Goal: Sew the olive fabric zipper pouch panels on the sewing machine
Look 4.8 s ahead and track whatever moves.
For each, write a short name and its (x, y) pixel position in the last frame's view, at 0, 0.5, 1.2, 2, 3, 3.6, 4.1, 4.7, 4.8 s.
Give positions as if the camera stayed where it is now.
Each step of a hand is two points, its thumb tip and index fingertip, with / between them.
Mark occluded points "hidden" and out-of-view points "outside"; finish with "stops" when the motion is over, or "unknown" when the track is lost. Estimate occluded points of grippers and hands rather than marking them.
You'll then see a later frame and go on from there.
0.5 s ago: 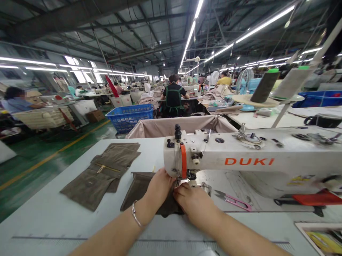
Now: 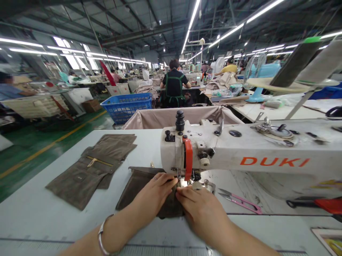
olive fabric zipper pouch panel: (147, 191) (150, 194) (152, 195) (150, 193) (154, 186) (153, 184) (152, 174) (150, 167) (150, 167)
left hand: (169, 190)/(180, 185) (169, 190)/(181, 187) (175, 223)/(182, 197) (175, 215)/(185, 201) (177, 206)/(182, 209) (179, 208)/(183, 211) (177, 196)/(182, 198) (175, 182)/(179, 184) (175, 181)/(179, 183)
right hand: (184, 204)/(175, 196) (183, 209)/(174, 200) (213, 209)/(188, 199) (187, 228)/(178, 226) (196, 221)/(185, 220) (198, 223)/(181, 217) (194, 215)/(179, 201) (191, 213)/(179, 194) (191, 213)/(179, 195)

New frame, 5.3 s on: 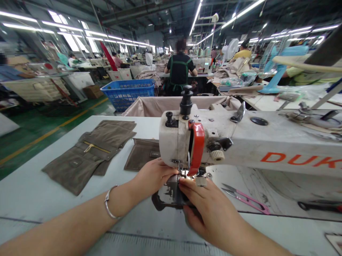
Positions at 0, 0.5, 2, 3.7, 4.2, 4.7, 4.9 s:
olive fabric zipper pouch panel: (148, 156) (138, 167) (154, 199) hidden hidden (161, 180) (161, 173)
left hand: (174, 172)/(179, 174) (161, 180)/(174, 182) (142, 191)/(153, 190) unknown
right hand: (189, 206)/(179, 190) (188, 206)/(176, 192) (185, 203)/(177, 200) unknown

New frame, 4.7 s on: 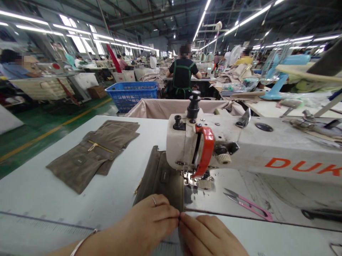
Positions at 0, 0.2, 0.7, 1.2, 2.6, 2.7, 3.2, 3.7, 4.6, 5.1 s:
olive fabric zipper pouch panel: (163, 181) (163, 175) (160, 160) (159, 150) (144, 201) (143, 201) (145, 191) (148, 179) stops
left hand: (175, 229)/(182, 228) (174, 217)/(183, 214) (175, 187)/(182, 190) (175, 175)/(181, 175) (178, 241)/(184, 208) (181, 242)/(185, 216) (176, 219)/(186, 205) (175, 202)/(185, 190) (172, 196)/(182, 188) (173, 198)/(183, 190)
right hand: (191, 229)/(180, 222) (190, 225)/(179, 214) (192, 205)/(181, 189) (193, 198)/(183, 188) (196, 207)/(184, 204) (197, 207)/(183, 202) (197, 205)/(181, 194) (202, 196)/(191, 192) (199, 199)/(199, 201) (200, 190)/(194, 190)

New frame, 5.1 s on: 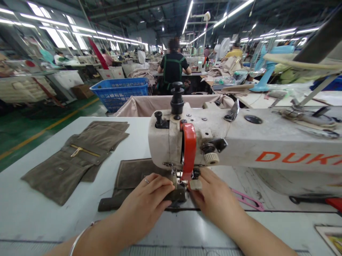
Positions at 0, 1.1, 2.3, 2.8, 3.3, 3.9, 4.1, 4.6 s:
olive fabric zipper pouch panel: (139, 181) (141, 179) (142, 173) (141, 172) (141, 168) (143, 164) stops
left hand: (166, 198)/(176, 190) (171, 198)/(182, 193) (173, 193)/(176, 193) (171, 191)/(177, 193) (174, 185)/(177, 187) (175, 177)/(177, 181) stops
right hand: (194, 187)/(189, 188) (192, 202)/(179, 195) (188, 197)/(188, 200) (185, 195)/(177, 196) (185, 190)/(177, 189) (187, 185)/(177, 182) stops

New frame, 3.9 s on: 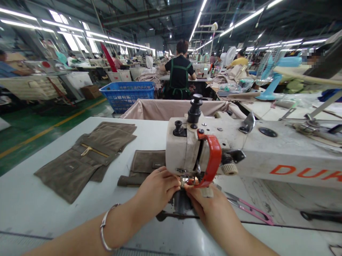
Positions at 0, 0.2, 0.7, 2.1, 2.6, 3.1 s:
olive fabric zipper pouch panel: (74, 168) (74, 168) (74, 168) (74, 168) (74, 168) (67, 167)
left hand: (181, 183)/(183, 187) (180, 183)/(183, 187) (179, 182)/(182, 186) outside outside (78, 170)/(71, 181)

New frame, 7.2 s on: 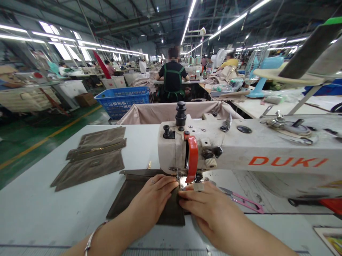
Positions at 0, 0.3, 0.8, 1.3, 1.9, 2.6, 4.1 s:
olive fabric zipper pouch panel: (145, 197) (147, 194) (147, 193) (146, 193) (150, 185) (149, 184) (150, 177)
left hand: (167, 194)/(179, 185) (169, 223)/(181, 204) (167, 201)/(179, 195) (176, 209)/(186, 200) (173, 211)/(183, 209) (174, 192)/(180, 195) (178, 198)/(183, 191)
right hand: (196, 211)/(181, 207) (209, 180)/(206, 182) (199, 189)/(199, 190) (188, 221)/(179, 224) (191, 217)/(183, 218) (187, 211)/(182, 204) (187, 212)/(179, 209)

